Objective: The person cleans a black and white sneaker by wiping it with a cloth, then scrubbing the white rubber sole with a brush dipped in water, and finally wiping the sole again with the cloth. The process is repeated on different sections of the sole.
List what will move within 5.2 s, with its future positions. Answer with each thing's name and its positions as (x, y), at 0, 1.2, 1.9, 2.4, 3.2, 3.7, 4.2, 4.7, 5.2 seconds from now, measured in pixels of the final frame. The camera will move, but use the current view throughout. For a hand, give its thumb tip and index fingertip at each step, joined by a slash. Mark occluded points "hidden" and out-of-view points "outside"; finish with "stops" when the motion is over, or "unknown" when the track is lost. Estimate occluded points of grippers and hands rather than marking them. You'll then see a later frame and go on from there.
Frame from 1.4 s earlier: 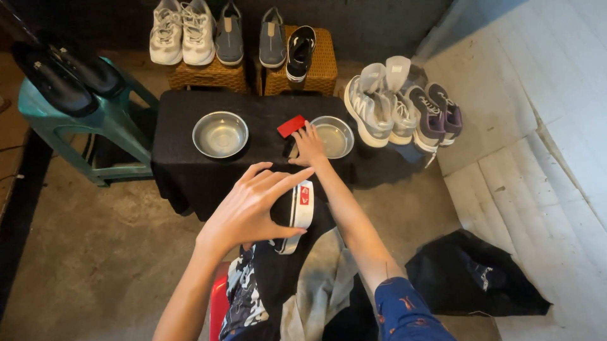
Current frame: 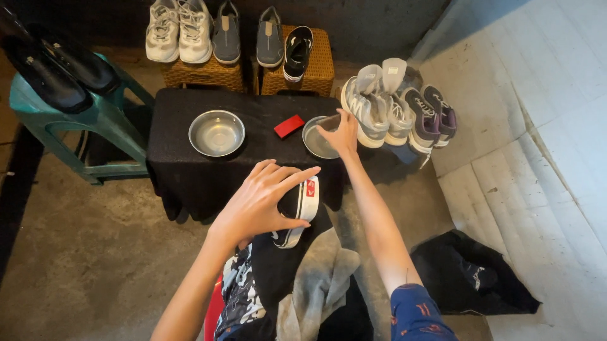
black and white sneaker with side stripe: (298, 208) (299, 212) (301, 213) (297, 214) stops
dark brown scrubbing brush: (328, 124) (334, 130) (338, 136) (354, 133) (330, 203) (331, 195) (341, 175) (336, 190) (329, 213)
left hand: (307, 228)/(316, 170) (312, 226)/(322, 175) (313, 226)/(324, 175) (310, 223)/(318, 167) (311, 217)/(319, 151) (309, 216)/(319, 150) (317, 222)/(322, 152) (314, 219)/(320, 151) (310, 218)/(319, 152)
right hand: (317, 128)/(338, 110) (321, 135)/(346, 116) (322, 142)/(345, 124) (343, 140)/(365, 118) (320, 235)/(318, 185) (312, 224)/(315, 171) (325, 206)/(335, 152) (318, 222)/(325, 168) (324, 246)/(314, 192)

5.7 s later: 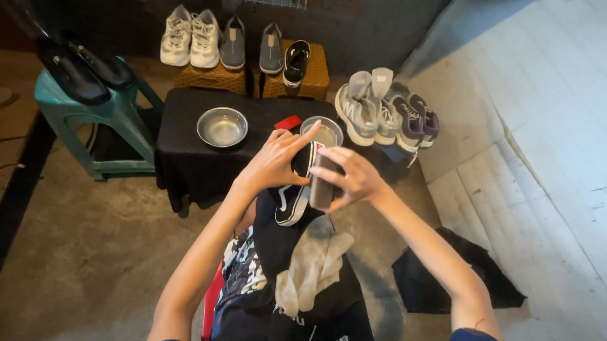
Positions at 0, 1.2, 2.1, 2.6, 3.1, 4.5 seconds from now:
dark brown scrubbing brush: (322, 181) (337, 145) (324, 183) (326, 177) (328, 155) (328, 138)
left hand: (309, 188)/(318, 127) (316, 192)/(322, 127) (311, 189)/(321, 128) (309, 189)/(320, 127) (313, 192)/(316, 122) (315, 198)/(308, 119)
right hand: (319, 214)/(312, 171) (321, 173)/(333, 124) (322, 213)/(310, 167) (317, 207)/(315, 153) (313, 185)/(322, 127) (321, 152)/(321, 112)

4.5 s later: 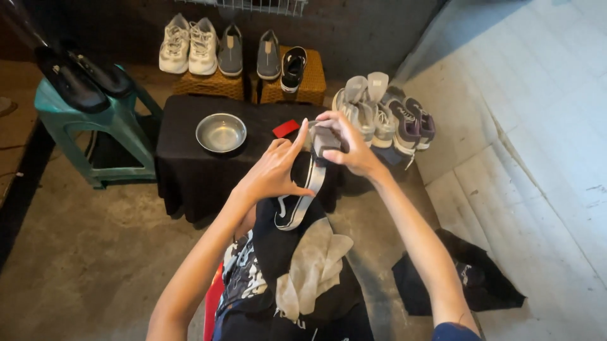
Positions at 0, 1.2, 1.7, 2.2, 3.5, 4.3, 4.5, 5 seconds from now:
dark brown scrubbing brush: (325, 142) (334, 139) (319, 179) (321, 180) (326, 172) (324, 167) (329, 154) (325, 160)
left hand: (314, 201)/(305, 124) (312, 197)/(311, 126) (305, 189)/(311, 127) (306, 187)/(316, 136) stops
right hand: (319, 155)/(318, 117) (322, 160)/(339, 116) (308, 208)/(316, 164) (312, 212)/(315, 163) (318, 202)/(318, 150) (314, 197)/(317, 145) (315, 180)/(325, 128) (316, 191)/(316, 138)

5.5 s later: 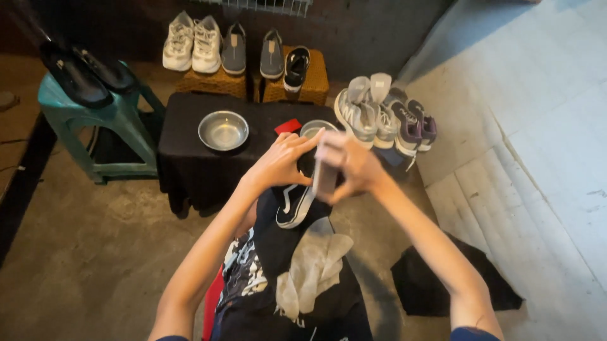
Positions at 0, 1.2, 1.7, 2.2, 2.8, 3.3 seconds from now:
dark brown scrubbing brush: (326, 171) (332, 148) (332, 145) (337, 152) (329, 167) (330, 169)
right hand: (319, 204)/(315, 153) (320, 175)/(331, 123) (318, 174)/(330, 121) (324, 181)/(333, 130) (320, 197)/(320, 144) (323, 200)/(325, 148)

